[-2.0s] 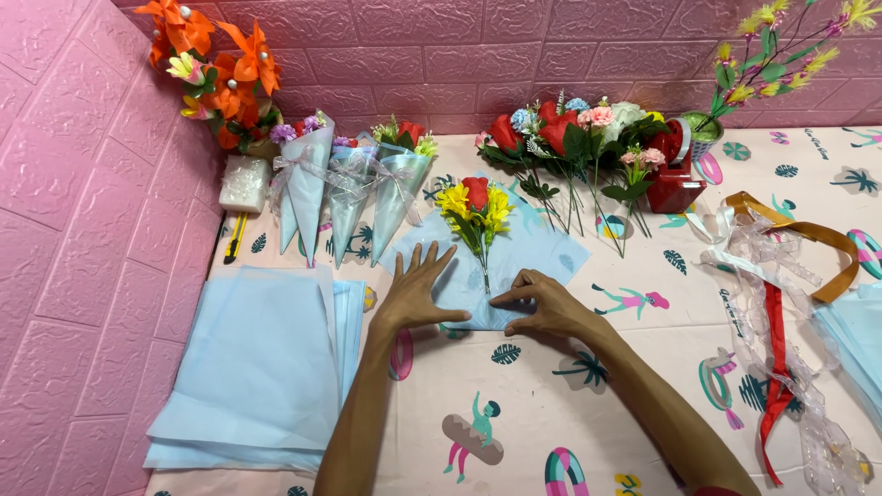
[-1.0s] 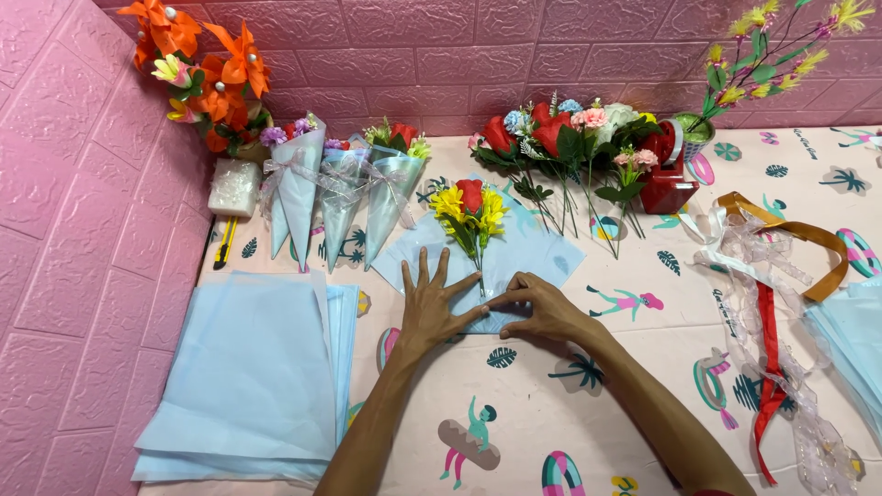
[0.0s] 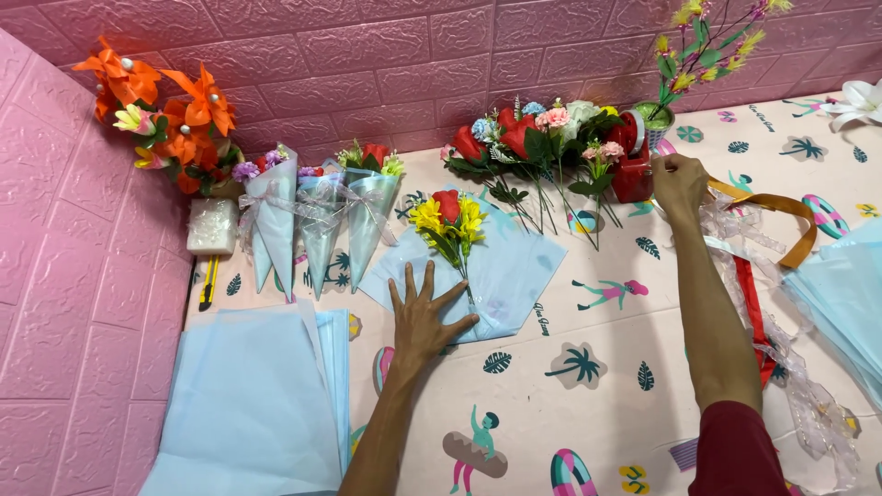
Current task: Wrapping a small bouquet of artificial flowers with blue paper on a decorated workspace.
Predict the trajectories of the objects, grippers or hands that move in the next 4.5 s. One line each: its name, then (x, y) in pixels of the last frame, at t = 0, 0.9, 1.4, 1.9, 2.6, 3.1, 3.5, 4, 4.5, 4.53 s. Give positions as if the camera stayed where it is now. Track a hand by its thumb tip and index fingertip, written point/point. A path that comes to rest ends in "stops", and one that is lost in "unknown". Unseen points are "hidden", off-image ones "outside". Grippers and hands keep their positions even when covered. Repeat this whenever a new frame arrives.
piece of clear tape: hidden (668, 191) (496, 282) (480, 287) (468, 291) stops
right hand: (652, 159)/(653, 168) (671, 186)/(672, 183) (497, 286)/(495, 249) (483, 285)/(477, 280) (473, 292)/(469, 287) (470, 289)/(465, 284) (472, 289)/(467, 283) (470, 300)/(464, 272) (471, 307)/(461, 282) (471, 307)/(461, 282)

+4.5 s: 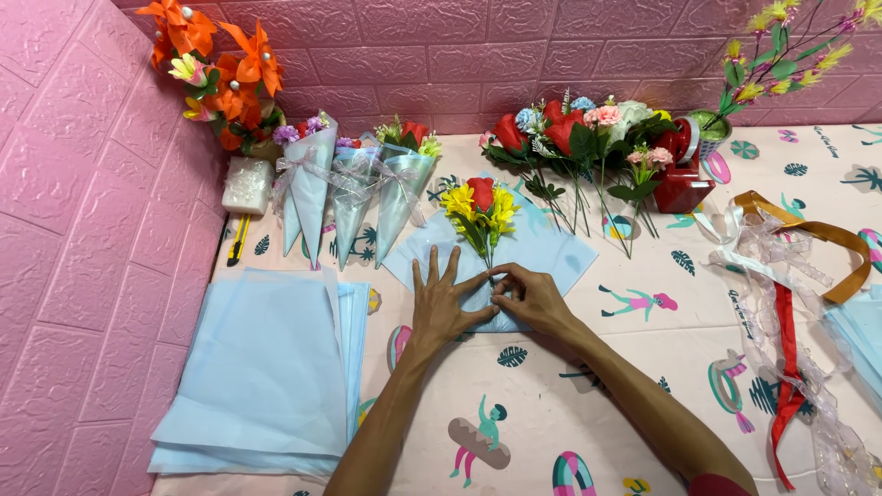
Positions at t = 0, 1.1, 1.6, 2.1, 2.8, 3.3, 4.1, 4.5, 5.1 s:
right hand: (496, 299)/(488, 272) (494, 285)/(500, 274) (495, 286)/(497, 276) (502, 292)/(501, 277) (497, 295)/(501, 282) (493, 293)/(499, 287) stops

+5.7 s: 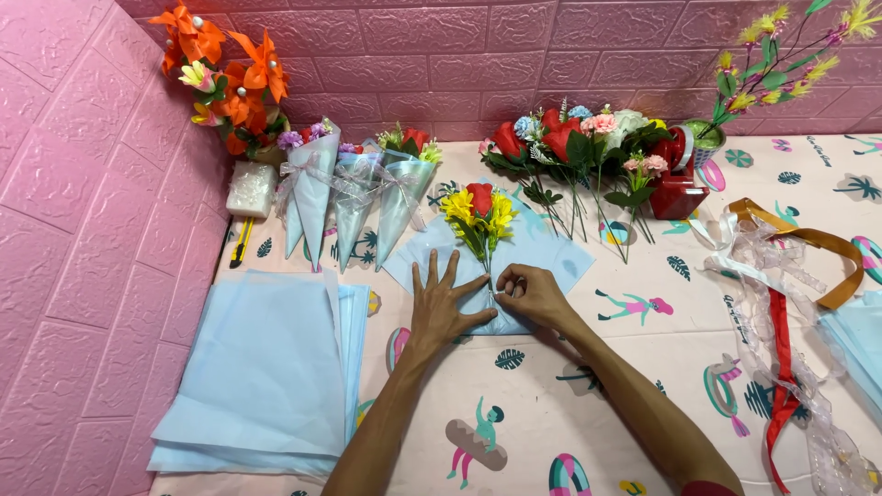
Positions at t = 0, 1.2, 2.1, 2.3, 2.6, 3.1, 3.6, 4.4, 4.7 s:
left hand: (498, 312)/(489, 275) (470, 331)/(476, 328) (491, 300)/(491, 284) (484, 291)/(487, 261) (492, 299)/(497, 269) (482, 293)/(484, 263) (478, 294)/(476, 260) (447, 263)/(429, 231) (409, 243)/(404, 219)
right hand: (501, 298)/(500, 288) (493, 339)/(491, 332) (495, 333)/(491, 326) (494, 332)/(491, 325) (495, 332)/(491, 326) (494, 334)/(490, 331) (488, 316)/(490, 299) stops

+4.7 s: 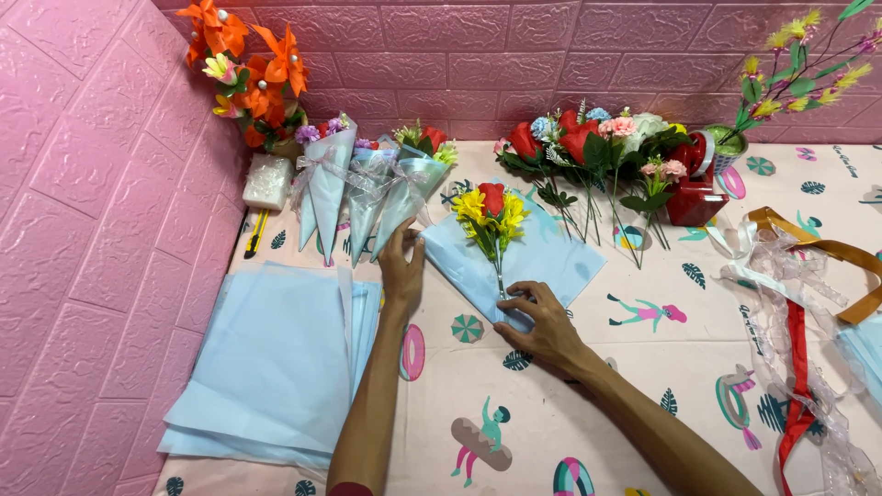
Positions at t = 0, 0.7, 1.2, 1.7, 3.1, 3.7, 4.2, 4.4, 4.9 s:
piece of clear tape: hidden hidden hidden hidden hidden hidden (714, 192) (716, 195) (723, 218)
left hand: (420, 242)/(415, 218) (427, 239)/(425, 230) (432, 242)/(435, 241) (481, 282)/(441, 248) (503, 305)/(443, 246) stops
right hand: (496, 324)/(500, 306) (497, 321)/(500, 304) (497, 322)/(500, 304) (495, 323)/(499, 306) (499, 330)/(499, 299) (736, 207)/(741, 200) (719, 186)/(712, 194) (727, 188)/(724, 196) (726, 217)/(723, 215)

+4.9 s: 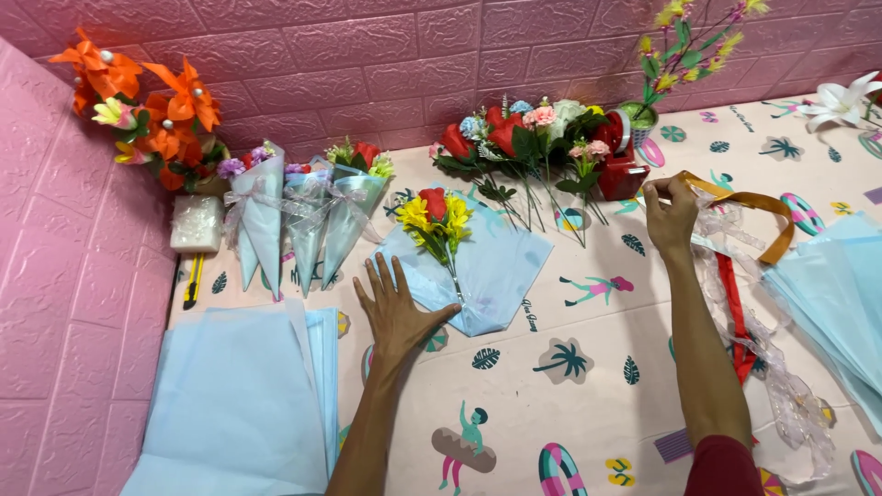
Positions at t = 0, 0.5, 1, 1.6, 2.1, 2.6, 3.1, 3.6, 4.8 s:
piece of clear tape: (649, 187) (450, 274) (431, 274) (425, 279) stops
right hand: (651, 186)/(649, 185) (453, 281)/(446, 230) (434, 277)/(431, 270) (431, 282)/(427, 279) (428, 278)/(422, 279) (431, 281)/(424, 280) (444, 285)/(431, 279) (448, 286)/(437, 285) (455, 304)/(448, 292)

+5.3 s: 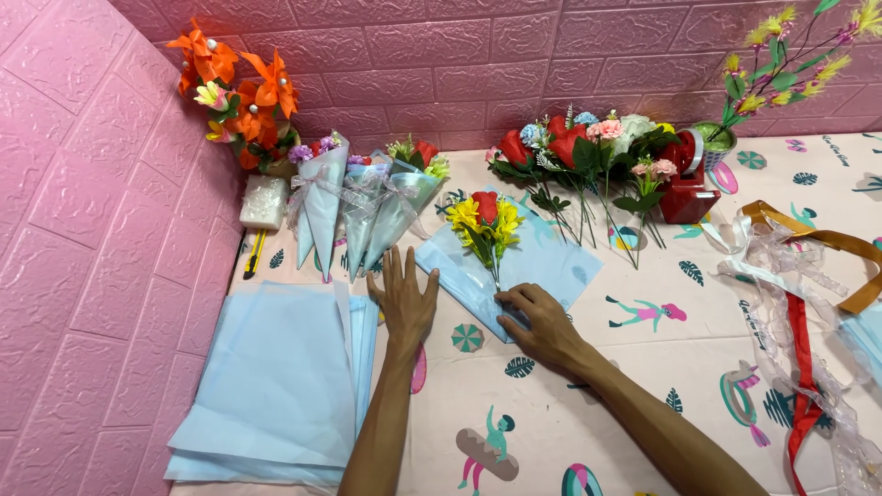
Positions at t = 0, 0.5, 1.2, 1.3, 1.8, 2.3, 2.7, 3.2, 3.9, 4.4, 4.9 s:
left hand: (437, 268)/(413, 251) (505, 320)/(498, 317) (513, 346)/(498, 338) (512, 347)/(499, 339) (516, 344)/(499, 336) (512, 343)/(501, 337) (508, 346)/(501, 337) (507, 343)/(501, 335) (507, 340)/(501, 336) stops
right hand: (499, 316)/(495, 296) (508, 342)/(511, 314) (545, 272)/(546, 260) (561, 249)/(566, 238) (514, 358)/(500, 336) (515, 338)/(507, 337) (506, 326)/(500, 326) (510, 318)/(508, 313) (579, 238)/(574, 231) (574, 239)/(575, 244) (570, 241)/(578, 247)

